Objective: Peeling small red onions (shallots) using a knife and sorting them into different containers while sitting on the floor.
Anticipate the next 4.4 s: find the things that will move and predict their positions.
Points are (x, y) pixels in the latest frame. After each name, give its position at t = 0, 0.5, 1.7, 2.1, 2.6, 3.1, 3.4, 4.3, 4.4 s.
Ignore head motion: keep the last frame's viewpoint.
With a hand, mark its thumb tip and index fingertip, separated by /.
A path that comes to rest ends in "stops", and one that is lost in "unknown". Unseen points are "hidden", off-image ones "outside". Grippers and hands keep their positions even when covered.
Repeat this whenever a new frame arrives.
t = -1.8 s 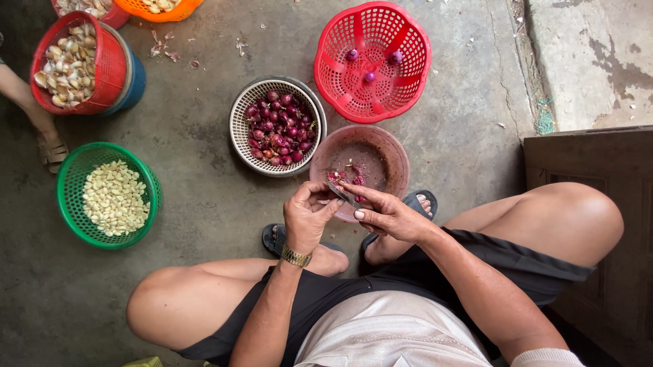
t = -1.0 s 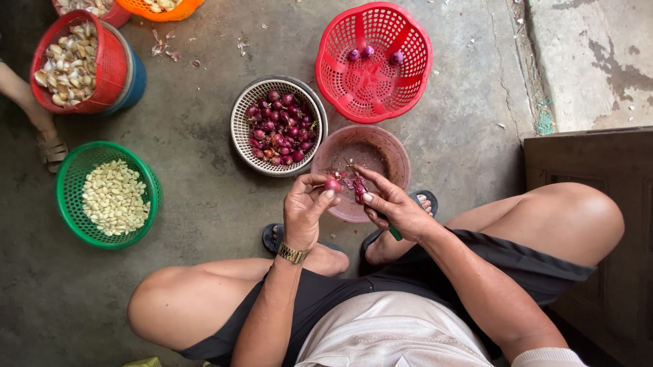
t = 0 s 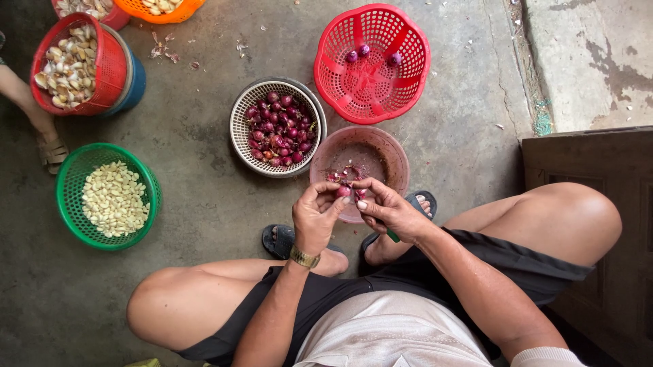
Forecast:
green-handled knife: (371, 212) (369, 211) (366, 209) (369, 203) (372, 209) (367, 209) (372, 209) (368, 198) (370, 198)
left hand: (349, 200)/(340, 188) (335, 192)/(332, 178) (346, 199)/(334, 187) (344, 197)/(334, 185) (350, 199)/(338, 189) (346, 198)/(332, 188) (346, 197)/(334, 186) (343, 195)/(337, 182) (340, 194)/(337, 180)
right hand: (360, 203)/(350, 184) (361, 213)/(348, 177) (361, 215)/(346, 182) (367, 205)/(353, 178) (365, 204)/(351, 180) (362, 217)/(347, 183) (365, 202)/(352, 177) stops

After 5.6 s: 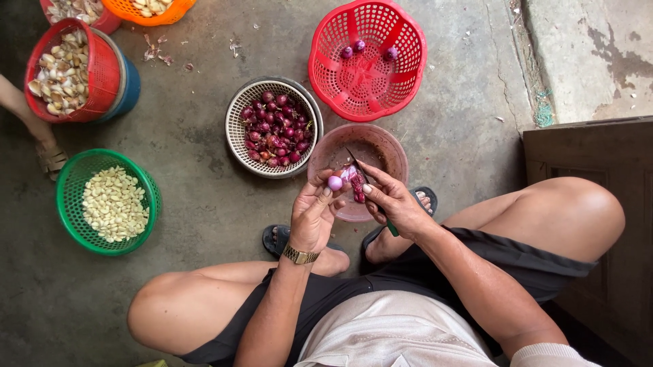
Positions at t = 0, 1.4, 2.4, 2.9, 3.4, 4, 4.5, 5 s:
green-handled knife: (371, 190) (361, 194) (357, 201) (364, 189) (359, 202) (356, 200) (356, 200) (370, 197)
small red shallot: (335, 183) (355, 74) stops
left hand: (329, 189)/(329, 171) (299, 141)/(298, 135) (331, 185)/(321, 173) (317, 186)/(315, 170) (326, 188)/(319, 173) (342, 196)/(328, 184) (342, 194)/(330, 181) (329, 186)/(326, 166)
right hand: (366, 186)/(358, 159) (355, 200)/(352, 169) (354, 199)/(339, 170) (365, 184)/(353, 162) (357, 201)/(342, 173) (354, 203)/(340, 178) (355, 201)/(342, 181) (362, 185)/(352, 163)

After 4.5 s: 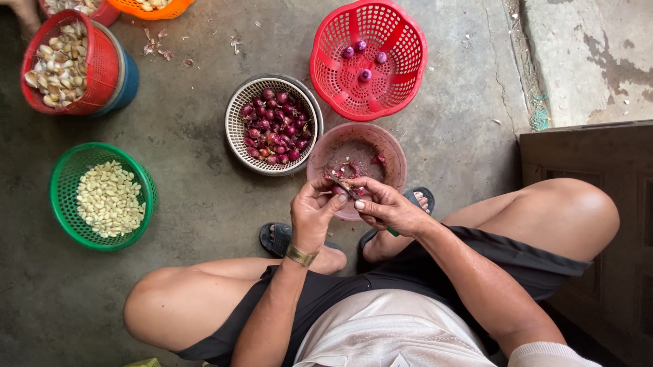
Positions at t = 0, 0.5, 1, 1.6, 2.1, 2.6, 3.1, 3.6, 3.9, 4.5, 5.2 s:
green-handled knife: (360, 203) (374, 200) (363, 206) (366, 202) (373, 195) (368, 202) (365, 208) (370, 210) (374, 206) (372, 206) (368, 209)
left hand: (345, 196)/(334, 183) (333, 189)/(330, 168) (333, 189)/(325, 180) (336, 190)/(327, 184) (330, 186)/(331, 175) (337, 191)/(332, 180) (338, 192)/(324, 177) (348, 200)/(338, 187) (339, 194)/(335, 177) (334, 192)/(328, 171) (344, 196)/(331, 181)
right hand: (359, 204)/(346, 183) (367, 188)/(357, 165) (359, 205)/(344, 175) (365, 202)/(348, 172) (371, 195)/(358, 164) (363, 198)/(349, 173) (363, 214)/(348, 178) (363, 205)/(355, 186) (365, 197)/(358, 180) (363, 201)/(348, 173) (362, 213)/(344, 181)

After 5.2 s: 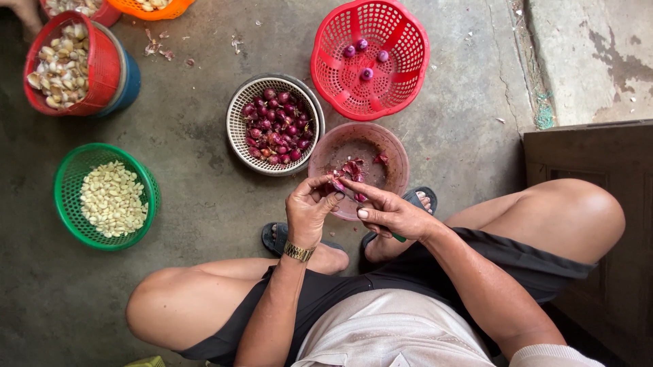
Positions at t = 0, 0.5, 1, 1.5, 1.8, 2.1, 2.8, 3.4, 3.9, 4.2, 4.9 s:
left hand: (344, 196)/(331, 181) (345, 197)/(335, 174) (345, 199)/(335, 181) (337, 196)/(335, 177) (331, 195)/(332, 172) (337, 193)/(335, 175) (344, 196)/(335, 177) (334, 195)/(329, 183) (327, 187)/(328, 170) (338, 194)/(329, 182) (325, 192)/(325, 175)
right hand: (361, 213)/(343, 181) (366, 197)/(351, 170) (362, 215)/(346, 180) (366, 197)/(351, 172) (368, 197)/(355, 165) (367, 204)/(350, 174) (366, 205)/(348, 178) (361, 204)/(345, 180) (366, 199)/(352, 170) (357, 211)/(341, 182) (367, 191)/(356, 163)

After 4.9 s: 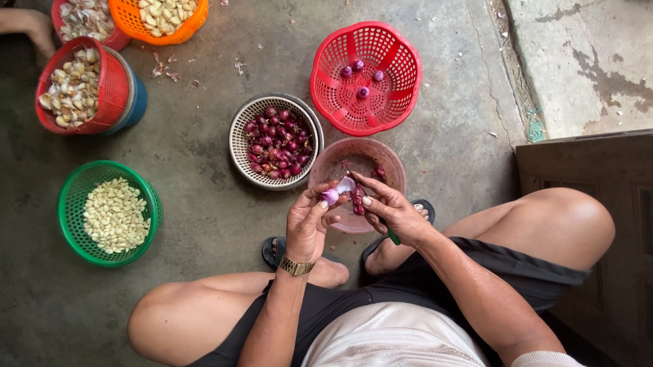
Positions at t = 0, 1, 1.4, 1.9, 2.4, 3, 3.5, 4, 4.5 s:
green-handled knife: (372, 208) (367, 221) (368, 217) (370, 204) (363, 219) (368, 205) (379, 199) (372, 203) (363, 209)
small red shallot: (329, 197) (335, 191) (340, 194) (333, 195) (335, 192) (333, 193) (338, 124) (378, 83) (378, 83)
left hand: (325, 201)/(325, 185) (333, 202)/(327, 182) (336, 203)/(332, 182) (334, 207)/(330, 180) (329, 201)/(324, 187) (332, 194)/(324, 181) (329, 136)/(318, 130) (297, 149)/(291, 144) (290, 155)/(289, 151)
right hand: (366, 201)/(355, 173) (361, 221)/(345, 183) (363, 213)/(349, 185) (365, 200)/(356, 174) (357, 220)/(345, 184) (365, 196)/(357, 176) (362, 187)/(374, 212) (350, 216)/(352, 211) (352, 216)/(349, 219)

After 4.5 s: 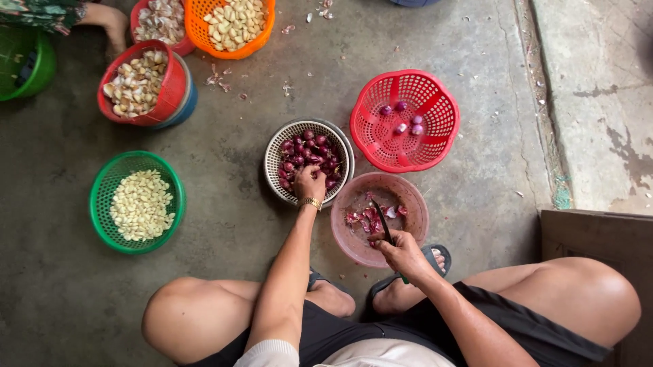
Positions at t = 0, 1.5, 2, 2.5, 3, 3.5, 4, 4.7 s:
green-handled knife: (389, 239) (384, 248) (387, 247) (398, 245) (390, 249) (391, 251) (395, 253) (400, 249)
small red shallot: hidden (352, 229) (355, 229) (363, 222) (361, 223) (368, 229) (370, 228) (365, 216)
left hand: (320, 173)/(319, 170) (369, 238)/(356, 221) (373, 238)/(360, 223) (368, 231)/(360, 213) (369, 230)/(356, 213) (379, 236)/(367, 225) (380, 235)/(367, 224) (367, 229)/(361, 207)
right hand: (376, 243)/(373, 246) (383, 257)/(372, 221) (384, 252)/(373, 222) (392, 236)/(384, 210) (385, 250)/(373, 217) (383, 247)/(377, 224) (382, 243)/(376, 222) (388, 249)/(379, 205)

